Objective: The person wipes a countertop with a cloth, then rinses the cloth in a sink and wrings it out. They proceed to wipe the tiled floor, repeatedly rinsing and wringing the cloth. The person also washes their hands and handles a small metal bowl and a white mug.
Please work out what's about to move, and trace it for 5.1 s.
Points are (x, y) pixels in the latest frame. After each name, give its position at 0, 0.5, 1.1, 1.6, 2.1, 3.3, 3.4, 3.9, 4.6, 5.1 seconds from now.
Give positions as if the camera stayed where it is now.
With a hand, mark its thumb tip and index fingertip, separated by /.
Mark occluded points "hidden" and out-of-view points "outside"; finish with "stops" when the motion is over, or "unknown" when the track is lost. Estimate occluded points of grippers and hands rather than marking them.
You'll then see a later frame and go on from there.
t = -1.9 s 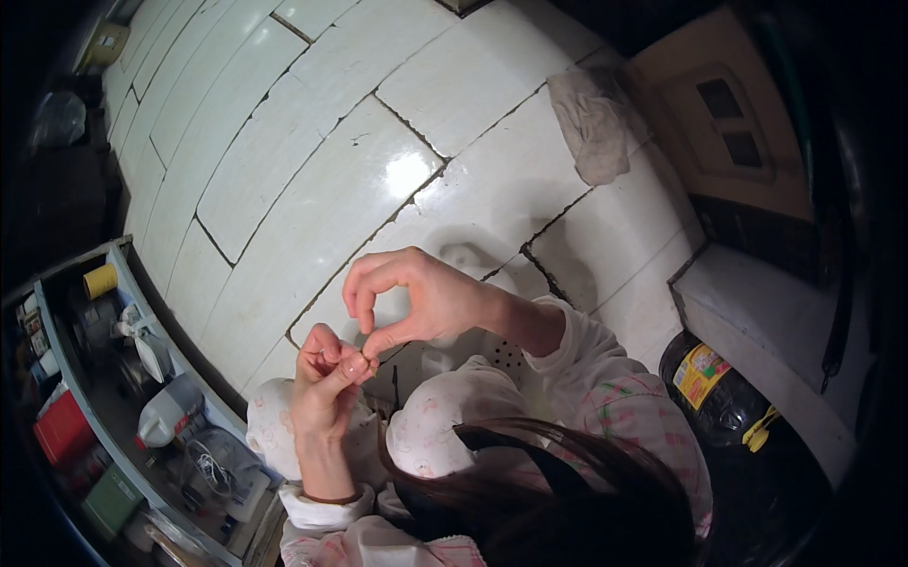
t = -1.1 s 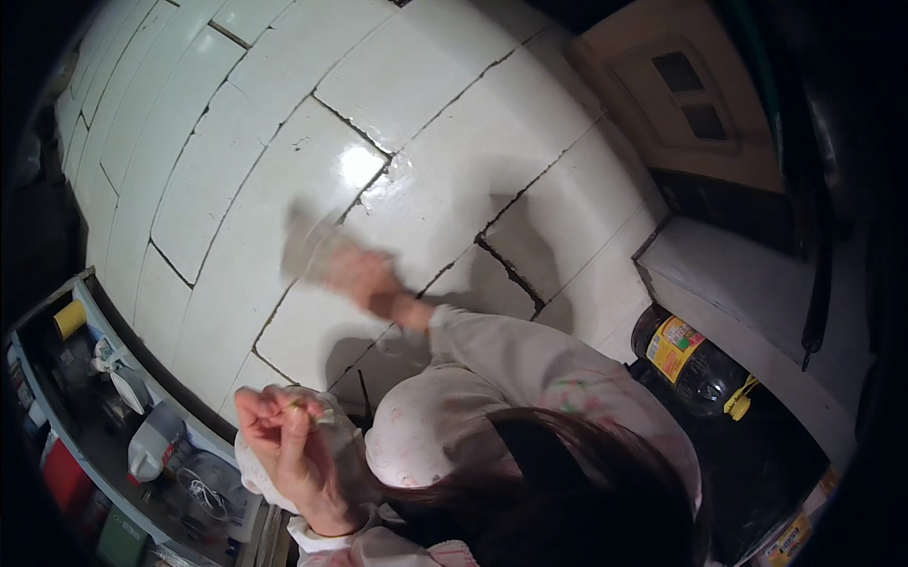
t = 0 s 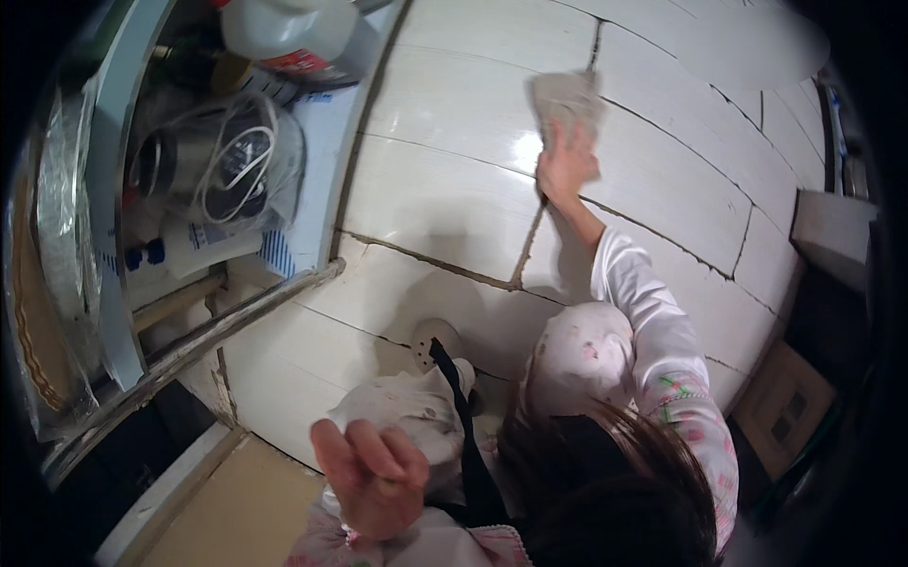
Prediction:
grey-beige cleaning cloth: (567, 111) (443, 257) (711, 288) (780, 266) hidden hidden hidden hidden hidden hidden
left hand: (390, 482)/(349, 464) (447, 486)/(391, 467) (528, 402)/(481, 411) (605, 559)/outside unknown
right hand: (549, 155)/(561, 125) (478, 262)/(458, 268) (671, 288)/(693, 285) (717, 257)/(699, 237) (863, 268)/(851, 258) unknown

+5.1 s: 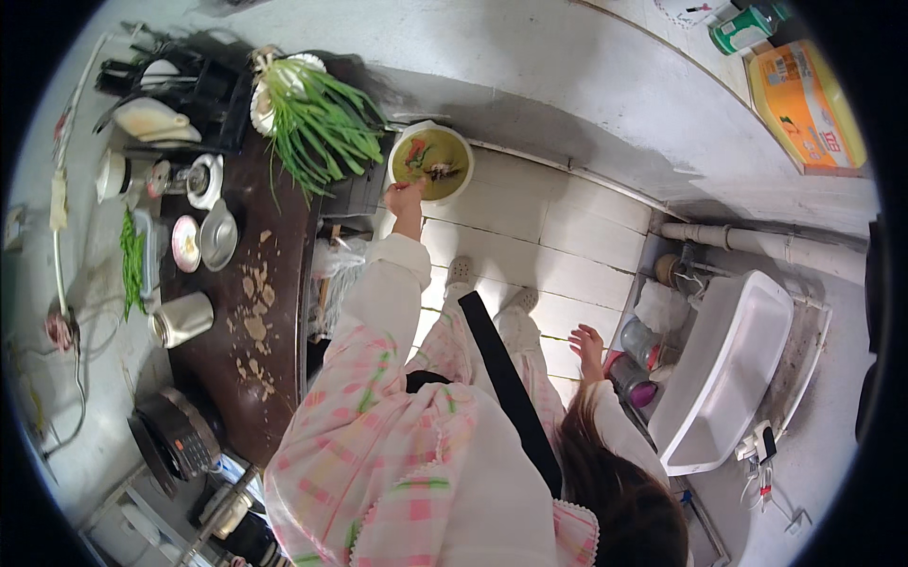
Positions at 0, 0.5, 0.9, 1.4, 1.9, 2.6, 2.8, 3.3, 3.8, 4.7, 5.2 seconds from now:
left hand: (424, 181)/(409, 188) (419, 157)/(404, 157) (420, 152)/(404, 149) (417, 143)/(406, 140) (561, 159)/(553, 147) (659, 231)/(650, 221) (668, 243)/(661, 233) (673, 268)/(670, 259) (645, 411)/(636, 408) (656, 308)/(653, 302) (797, 325)/(797, 322)
right hand: (578, 331)/(578, 325) (587, 342)/(587, 338) (582, 343)/(582, 338) (564, 370)/(567, 363) (592, 436)/(588, 431) (647, 474)/(649, 466) (650, 472)/(649, 466) (651, 468)/(648, 465) (653, 470)/(652, 465) (749, 458)/(747, 457) (735, 466)/(740, 465)

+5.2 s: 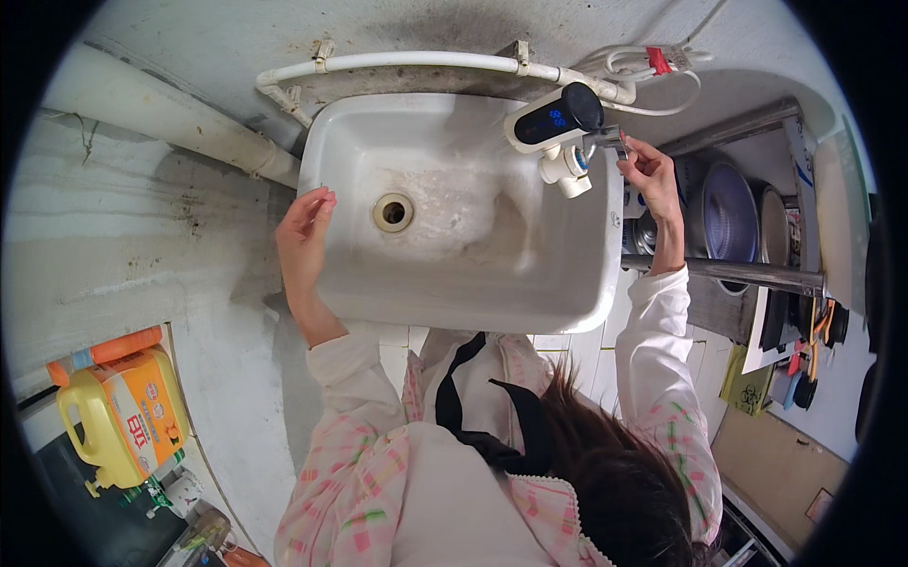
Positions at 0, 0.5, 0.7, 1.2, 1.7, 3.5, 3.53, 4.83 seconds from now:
left hand: (327, 205)/(326, 193) (340, 235)/(342, 226) (361, 230)/(366, 221) (391, 156)/(412, 169) (390, 146)/(418, 160) (415, 160)/(424, 167) (410, 158)/(419, 164) (474, 166)/(479, 180)
right hand: (620, 164)/(619, 139) (560, 176)/(542, 177) (507, 150)/(491, 143) (404, 156)/(392, 167) (418, 132)/(406, 146) (380, 164)/(375, 164) (384, 164)/(377, 168) (453, 182)/(445, 171)

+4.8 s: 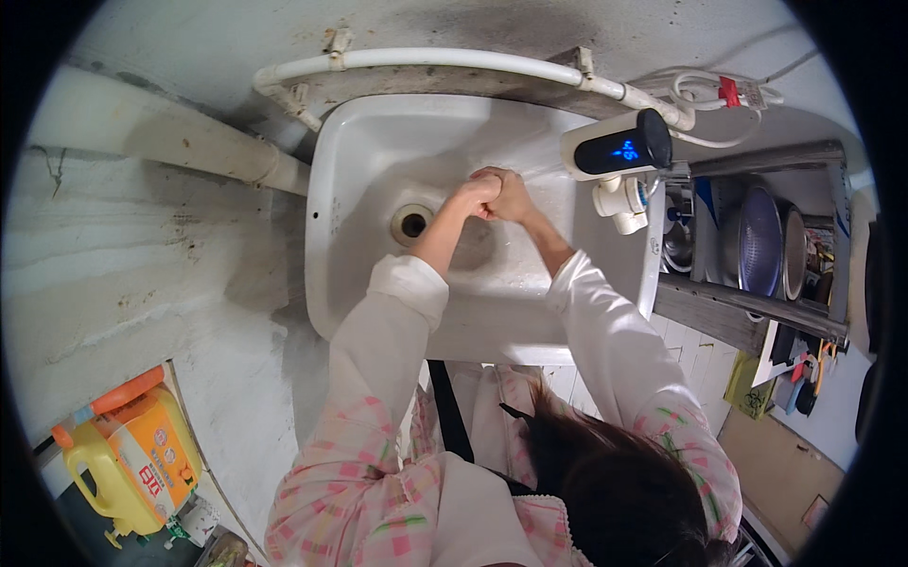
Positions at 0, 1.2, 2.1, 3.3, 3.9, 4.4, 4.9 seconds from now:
left hand: (505, 177)/(510, 193) (521, 199)/(519, 213) (520, 171)/(516, 168) (509, 184)/(514, 185) (517, 172)/(524, 177) (485, 159)/(500, 153) (514, 167)/(515, 164)
right hand: (483, 196)/(474, 183) (490, 201)/(479, 197) (499, 157)/(495, 159) (495, 195)/(488, 198) (490, 197)/(481, 211) (483, 150)/(488, 157) (478, 179)/(485, 163)

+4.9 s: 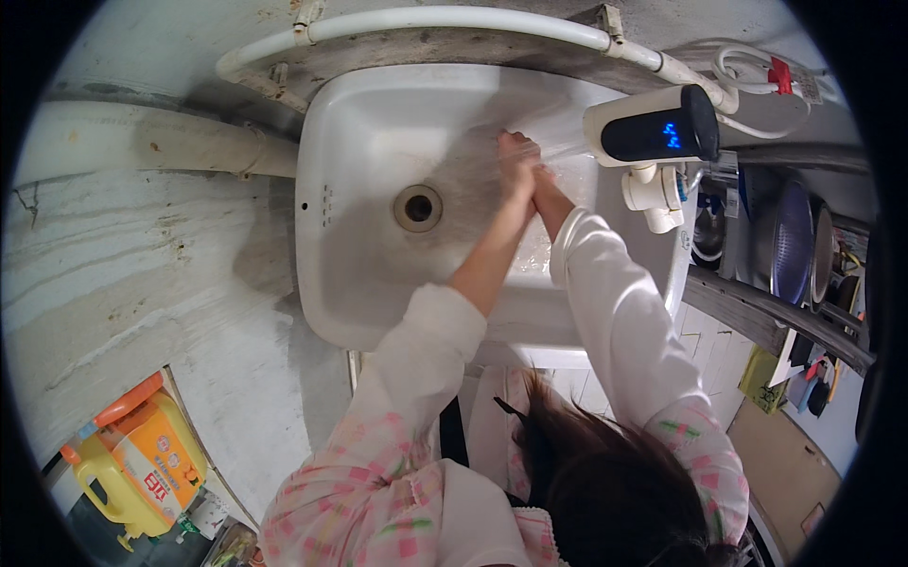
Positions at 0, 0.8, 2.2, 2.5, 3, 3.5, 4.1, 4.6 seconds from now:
left hand: (528, 144)/(530, 140) (538, 177)/(505, 156) (504, 132)/(514, 131) (507, 139)/(518, 135) (536, 176)/(502, 163) (511, 146)/(517, 148) (529, 172)/(530, 198) (525, 148)/(531, 157)
right hand: (490, 156)/(497, 138) (533, 167)/(511, 163) (501, 126)/(492, 132) (490, 175)/(523, 148) (538, 180)/(493, 168) (490, 152)/(488, 161) (503, 195)/(489, 189) (541, 157)/(523, 163)

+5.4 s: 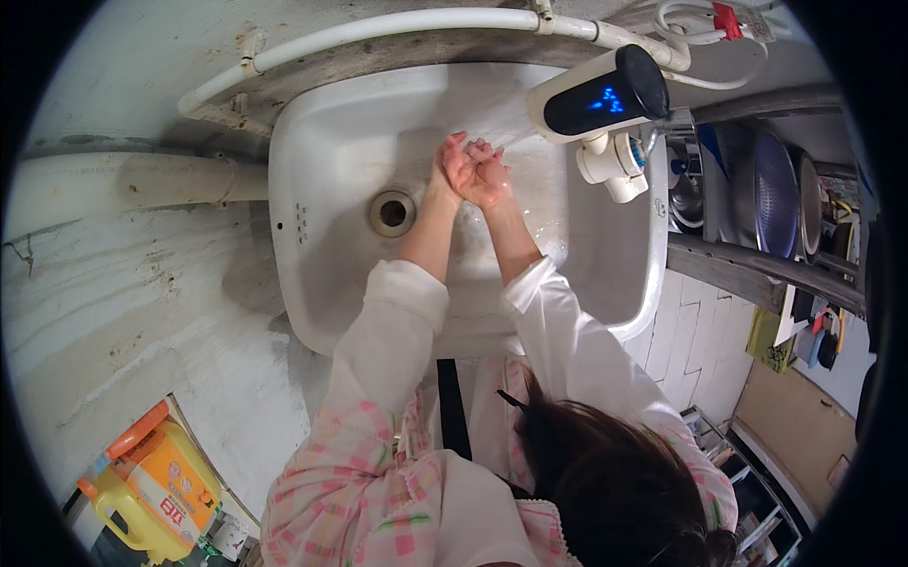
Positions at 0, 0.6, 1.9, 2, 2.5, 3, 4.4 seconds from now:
metal faucet lever with red dot: (678, 136) (678, 136) (661, 121) (661, 118) (676, 131) stops
left hand: (466, 138)/(482, 138) (486, 141)/(493, 151) (460, 168)/(439, 147) (459, 178)/(440, 162) (472, 215)/(477, 199) (452, 245)/(443, 183) (769, 350)/(777, 330)
right hand: (473, 143)/(471, 147) (458, 153)/(461, 145) (671, 106)/(686, 114) (671, 102)/(688, 116) (578, 240)/(602, 230) (706, 374)/(715, 312) unknown

